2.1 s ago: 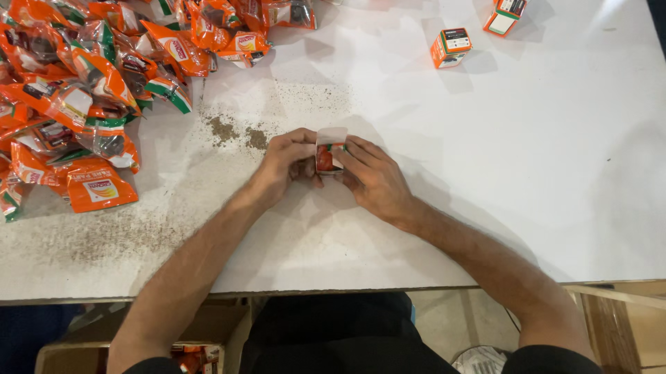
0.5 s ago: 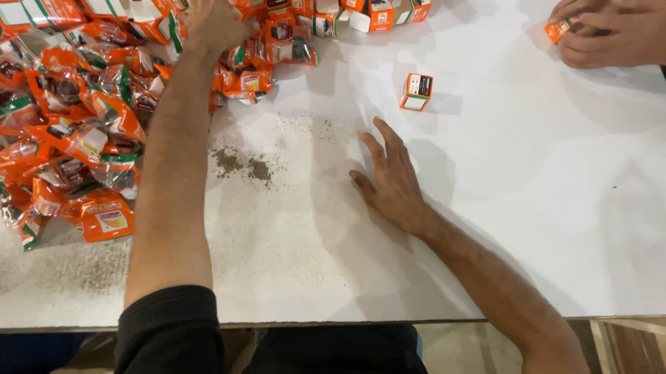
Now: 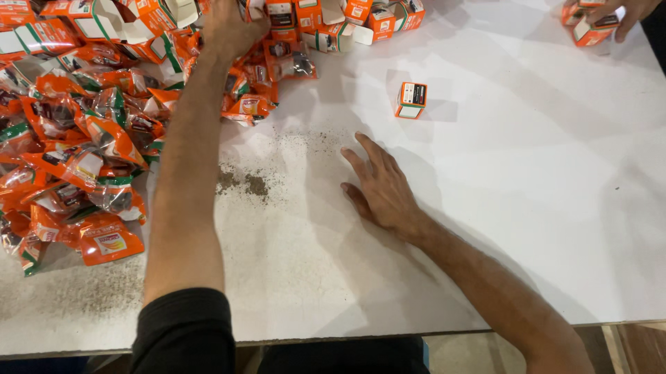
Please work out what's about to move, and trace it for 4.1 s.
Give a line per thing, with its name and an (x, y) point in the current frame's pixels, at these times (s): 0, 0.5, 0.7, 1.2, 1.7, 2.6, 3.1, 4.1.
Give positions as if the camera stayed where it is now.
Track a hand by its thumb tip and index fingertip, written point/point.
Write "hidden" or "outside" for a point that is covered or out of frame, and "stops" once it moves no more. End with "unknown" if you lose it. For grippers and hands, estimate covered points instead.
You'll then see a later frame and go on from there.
small orange carton: hidden (353, 155) (347, 173) (338, 190) (345, 184) (339, 187) stops
orange plastic packet: (250, 107) (250, 107) (250, 107) (233, 172) (354, 194) (338, 181) (340, 184) hidden
right hand: (345, 187)/(346, 149) (350, 184)/(349, 144) (351, 198)/(356, 156) (345, 208)/(340, 177) (368, 209)/(350, 177) (354, 211)/(349, 171) (347, 207)/(350, 157) (349, 207)/(348, 186)

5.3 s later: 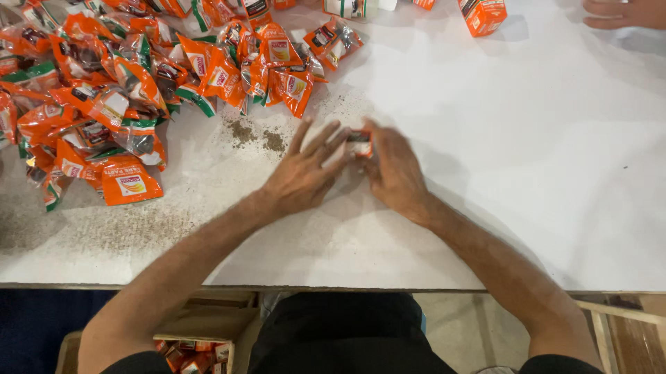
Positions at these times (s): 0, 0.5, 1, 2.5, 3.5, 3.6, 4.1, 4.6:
small orange carton: (359, 144) (458, 59) stops
small orange carton: hidden hidden (383, 128) (359, 142) (362, 147) (361, 145) (370, 151) (454, 61)
orange plastic packet: (333, 43) (333, 43) (352, 40) (356, 139) hidden hidden hidden hidden
left hand: (334, 168)/(342, 150) outside (363, 48)/(360, 15) (362, 137)/(362, 131) (358, 159)/(364, 140) (359, 155)/(363, 141) (356, 166)/(363, 155) outside
right hand: (368, 164)/(372, 115) (365, 147)/(392, 95) (376, 143)/(393, 112) (368, 165)/(370, 128) (367, 165)/(381, 135) (364, 164)/(380, 136) (376, 164)/(376, 116) (382, 133)/(401, 86)

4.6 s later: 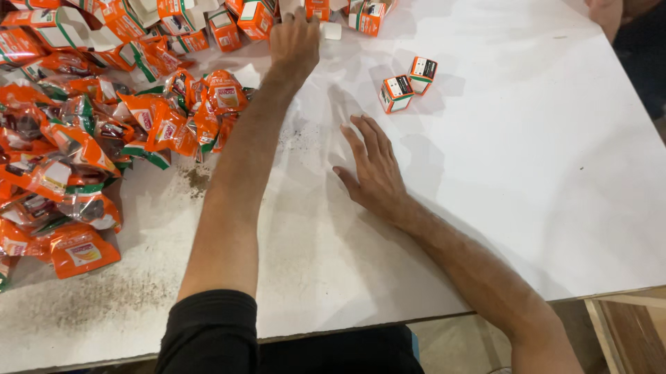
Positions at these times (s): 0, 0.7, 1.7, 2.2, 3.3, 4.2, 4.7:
small orange carton: (304, 10) (327, 168) (311, 185) (309, 184) (312, 186) (386, 111) (386, 111)
small orange carton: hidden (282, 53) (282, 53) (282, 53) (282, 53) (314, 80) (319, 171)
orange plastic packet: (242, 142) (250, 138) (309, 191) (311, 188) hidden hidden hidden
left hand: (326, 24)/(320, 8) (261, 160)/(247, 118) (315, 195)/(314, 180) (312, 172)/(312, 169) (316, 202)/(314, 189) (320, 94)/(301, 64) (271, 118)/(280, 93)
right hand: (337, 170)/(346, 124) (328, 188)/(335, 146) (325, 207)/(324, 171) (320, 205)/(329, 167) (322, 203)/(335, 173) (344, 158)/(351, 130) (323, 187)/(330, 155)

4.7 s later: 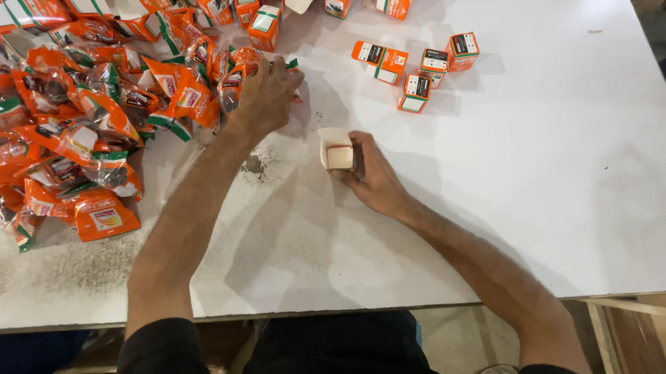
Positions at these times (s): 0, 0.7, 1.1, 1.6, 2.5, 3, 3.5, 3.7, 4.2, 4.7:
small orange carton: (336, 152) (333, 164) (330, 165) (326, 165) (328, 169) (337, 172) (437, 112) stops
small orange carton: (389, 64) (389, 64) (389, 64) (389, 64) (389, 64) (389, 64) (389, 64) (390, 72) (323, 165) (328, 169)
orange plastic packet: (285, 81) (336, 170) (335, 168) (331, 168) hidden hidden hidden hidden hidden hidden
orange plastic packet: (231, 91) (231, 91) (231, 91) (231, 91) (231, 91) (231, 91) (231, 91) (231, 91) (228, 110) (323, 171)
left hand: (289, 97)/(300, 71) (330, 185)/(335, 162) (333, 171)/(335, 161) (333, 157)/(334, 150) (332, 186)/(333, 164) (326, 188)/(327, 182) (382, 81)/(388, 37) (390, 95)/(378, 82) (261, 113)/(252, 89) (332, 188)/(331, 165)
right hand: (338, 169)/(347, 137) (335, 186)/(336, 154) (335, 189)/(335, 155) (337, 187)/(342, 148) (343, 189)/(353, 161) (339, 187)/(348, 151) (367, 153)/(374, 112) (383, 140)/(397, 100) (329, 186)/(334, 148) (335, 189)/(336, 158)

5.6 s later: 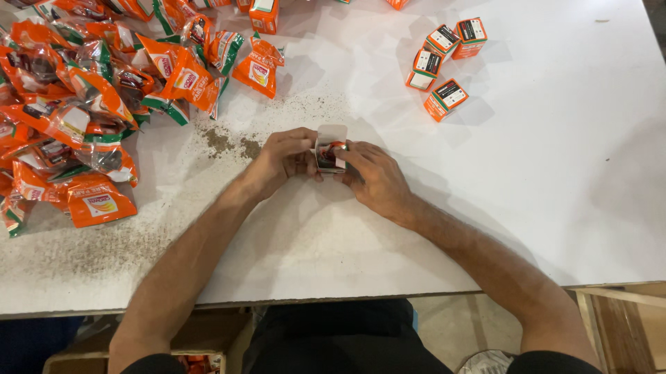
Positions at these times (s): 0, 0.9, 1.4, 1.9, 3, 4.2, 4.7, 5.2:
small orange carton: (331, 155) (334, 156) (360, 132) (424, 88) stops
small orange carton: (264, 16) (264, 16) (264, 16) (325, 28) (331, 155) stops
orange plastic packet: (258, 69) (258, 69) (258, 69) (258, 69) (331, 154) (328, 157) hidden hidden
left hand: (314, 149)/(325, 146) (331, 171)/(331, 162) (329, 152)/(331, 140) (323, 53)/(319, 16) (336, 174)/(332, 152) (321, 149)/(322, 147) (334, 180)/(336, 159) (327, 169)/(324, 163)
right hand: (339, 180)/(337, 151) (342, 177)/(356, 148) (360, 149)/(375, 101) (375, 127)/(362, 111) (340, 179)/(345, 141) (343, 179)/(334, 147) (343, 180)/(353, 155) (339, 178)/(356, 155)

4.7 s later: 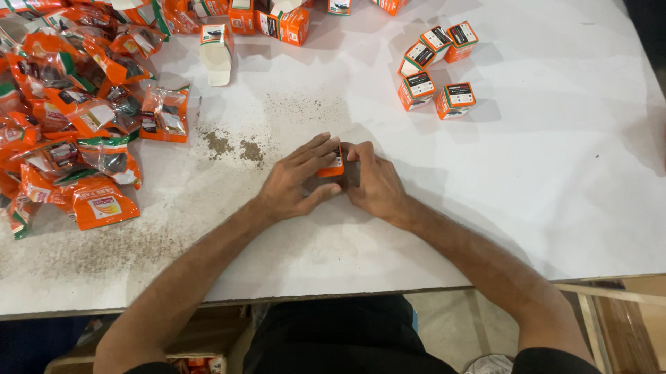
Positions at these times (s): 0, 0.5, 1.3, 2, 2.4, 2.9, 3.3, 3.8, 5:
small orange carton: (330, 163) (330, 159) (387, 74) stops
small orange carton: (288, 24) (288, 24) (288, 24) (318, 135) (316, 144) (321, 146) (317, 149) (316, 147) (319, 155)
orange plastic packet: (164, 113) (164, 113) (164, 113) (169, 105) (285, 141) (325, 153) (321, 156) (319, 157) hidden
left hand: (334, 179)/(335, 159) (327, 169)/(324, 163) (283, 68)/(270, 15) (219, 106)/(185, 78) (286, 151)/(278, 144) (332, 166)/(327, 149) (319, 151)/(306, 130) (306, 150)/(316, 147) (320, 182)/(323, 167)
right hand: (343, 180)/(352, 155) (339, 178)/(355, 156) (362, 129)/(376, 84) (328, 164)/(336, 123) (327, 176)/(333, 148) (333, 175)/(332, 143) (331, 179)/(331, 142) (327, 175)/(324, 149) (322, 179)/(330, 136)

